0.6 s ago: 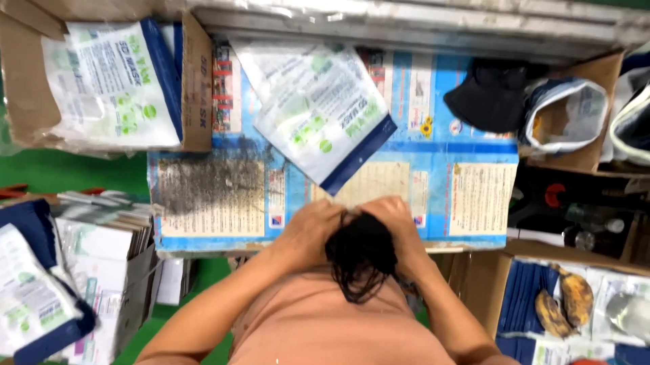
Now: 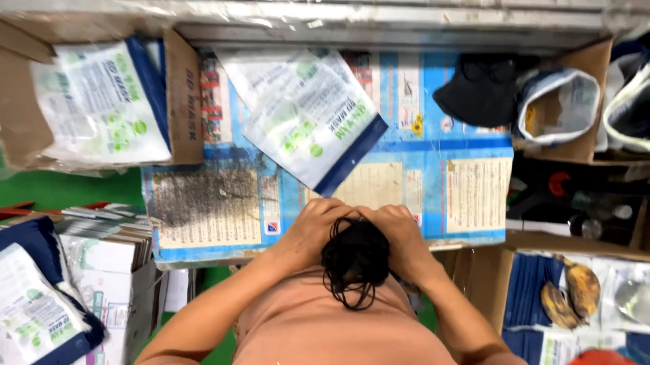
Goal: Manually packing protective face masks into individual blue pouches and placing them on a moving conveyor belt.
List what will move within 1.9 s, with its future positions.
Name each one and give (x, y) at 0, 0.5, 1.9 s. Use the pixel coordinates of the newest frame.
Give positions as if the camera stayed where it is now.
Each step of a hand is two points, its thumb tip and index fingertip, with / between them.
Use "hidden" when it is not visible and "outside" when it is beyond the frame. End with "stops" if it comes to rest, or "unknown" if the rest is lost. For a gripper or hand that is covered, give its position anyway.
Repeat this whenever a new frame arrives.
stack of black face masks: (356, 253) (424, 167) (383, 237)
white and blue mask pouch: (316, 122) (319, 118) (357, 178)
left hand: (346, 241)/(356, 219) (344, 176)/(345, 167) (373, 220)/(364, 198)
right hand: (371, 240)/(360, 205) (401, 178)/(398, 164) (379, 213)/(380, 199)

